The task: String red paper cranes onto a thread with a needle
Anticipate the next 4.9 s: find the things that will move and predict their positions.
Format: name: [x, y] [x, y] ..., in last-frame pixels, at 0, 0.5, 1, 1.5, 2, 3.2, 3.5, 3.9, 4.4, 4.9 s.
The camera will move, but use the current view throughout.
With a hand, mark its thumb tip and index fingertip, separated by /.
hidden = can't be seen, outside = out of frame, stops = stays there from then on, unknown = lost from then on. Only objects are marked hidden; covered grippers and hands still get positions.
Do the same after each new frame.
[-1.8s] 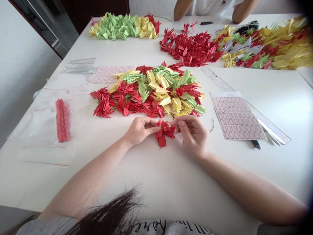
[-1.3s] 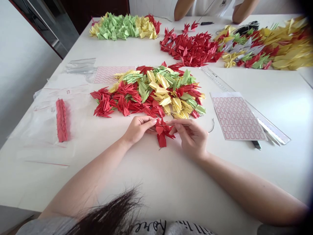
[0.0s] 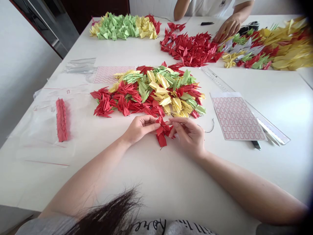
left hand: [164, 126]/[161, 125] [164, 133]/[162, 125] [165, 134]/[162, 127] [164, 127]/[158, 123] [166, 128]/[163, 127] [167, 132]/[168, 132] [163, 122]/[160, 126] [160, 120]/[156, 127] [162, 121]/[157, 128] [167, 129]/[162, 131]
right hand: [175, 122]/[168, 121] [176, 122]/[168, 120] [175, 124]/[167, 121] [178, 122]/[169, 119] [180, 132]/[170, 130] [181, 125]/[172, 124] [183, 125]/[174, 122] [177, 128]/[168, 125] [178, 129]/[169, 126] [180, 126]/[171, 124]

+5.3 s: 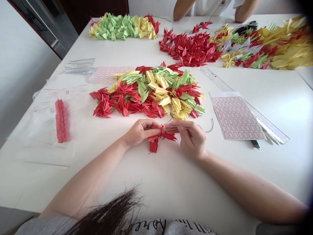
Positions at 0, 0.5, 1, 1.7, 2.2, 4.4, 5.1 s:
string of red paper cranes: [160, 136] [160, 138] [160, 139] [160, 137] [161, 134] [173, 131] [168, 129]
long metal needle: [175, 127] hidden hidden hidden hidden [150, 154] [150, 154]
left hand: [166, 131]/[162, 133] [167, 133]/[161, 138] [166, 136]/[162, 140] [166, 135]/[162, 131] [163, 130]/[160, 129] [160, 122]/[155, 123] [153, 115]/[153, 121]
right hand: [180, 126]/[171, 124] [178, 121]/[171, 123] [171, 125]/[167, 126] [174, 123]/[170, 130] [163, 133]/[167, 136] unknown

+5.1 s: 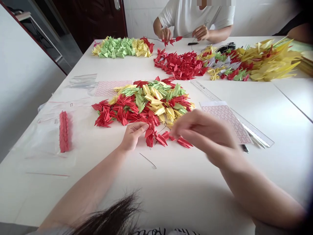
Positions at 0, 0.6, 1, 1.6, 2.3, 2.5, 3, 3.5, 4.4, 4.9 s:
string of red paper cranes: [163, 137] [154, 136] [155, 136] [158, 138] [164, 138] [169, 135] [168, 135] [167, 135] stops
left hand: [149, 124]/[150, 129] [153, 125]/[151, 127] [153, 125]/[151, 128] [150, 125]/[149, 122] [158, 135]/[156, 134] [157, 135]/[154, 133] [158, 136]/[153, 133] [159, 136]/[155, 132] [153, 126]/[147, 134] [155, 129]/[149, 133]
right hand: [172, 132]/[173, 136] [156, 134]/[158, 126] [154, 133]/[156, 126] [150, 129]/[155, 132] [160, 119]/[166, 123] [160, 118]/[166, 122] [159, 119]/[164, 125] [157, 120]/[164, 125] [154, 130]/[162, 133] [157, 125]/[158, 129]

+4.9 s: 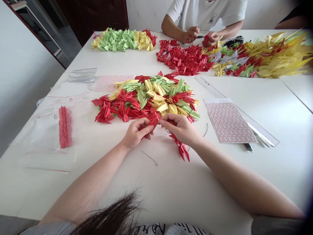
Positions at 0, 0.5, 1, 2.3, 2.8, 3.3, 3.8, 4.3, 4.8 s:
string of red paper cranes: [170, 134] [168, 135] [166, 135] [160, 134] [160, 134] [160, 134] [163, 134] stops
left hand: [157, 126]/[151, 130] [155, 125]/[149, 130] [162, 133]/[154, 131] [148, 126]/[153, 122] [149, 129]/[155, 125] [153, 128]/[155, 122] [156, 128]/[156, 126] [156, 129]/[156, 127] [154, 131]/[158, 128]
right hand: [159, 121]/[160, 126] [161, 124]/[163, 126] [158, 121]/[164, 125] [162, 126]/[161, 129] [159, 128]/[158, 129] [158, 124]/[161, 126] [161, 119]/[164, 124] stops

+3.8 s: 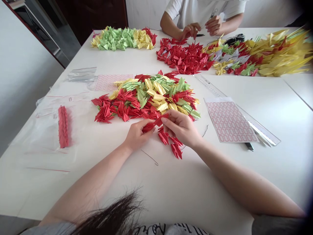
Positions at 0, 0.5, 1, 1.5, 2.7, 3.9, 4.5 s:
left hand: [156, 128]/[156, 125] [156, 129]/[157, 126] [155, 131]/[158, 128] [153, 130]/[156, 127] [156, 127]/[157, 128] [152, 118]/[152, 128] [158, 128]/[160, 127]
right hand: [161, 118]/[165, 123] [161, 119]/[163, 122] [160, 118]/[166, 124] [158, 121]/[163, 125] [161, 120]/[160, 120] [164, 121]/[163, 124] [167, 115]/[166, 118]

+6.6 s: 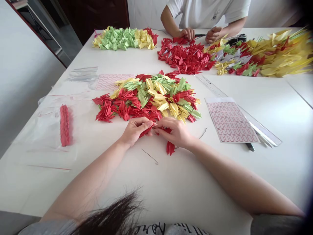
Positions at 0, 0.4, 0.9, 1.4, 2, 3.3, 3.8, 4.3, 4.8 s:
string of red paper cranes: [163, 133] [163, 132] [163, 132] [162, 131] [163, 132] [163, 127] [158, 129] [156, 129] [155, 127]
left hand: [154, 122]/[154, 127] [158, 124]/[153, 131] [156, 125]/[151, 130] [143, 121]/[146, 121] [158, 128]/[158, 128] [150, 128]/[156, 123] [159, 125]/[157, 127] [156, 121]/[157, 128] [155, 120]/[150, 130]
right hand: [156, 129]/[155, 131] [164, 126]/[161, 129] [162, 126]/[160, 127] [158, 131]/[160, 126] [160, 122]/[159, 124] [168, 108]/[170, 117] [159, 121]/[161, 117] [161, 125]/[159, 115] [166, 124]/[163, 112]

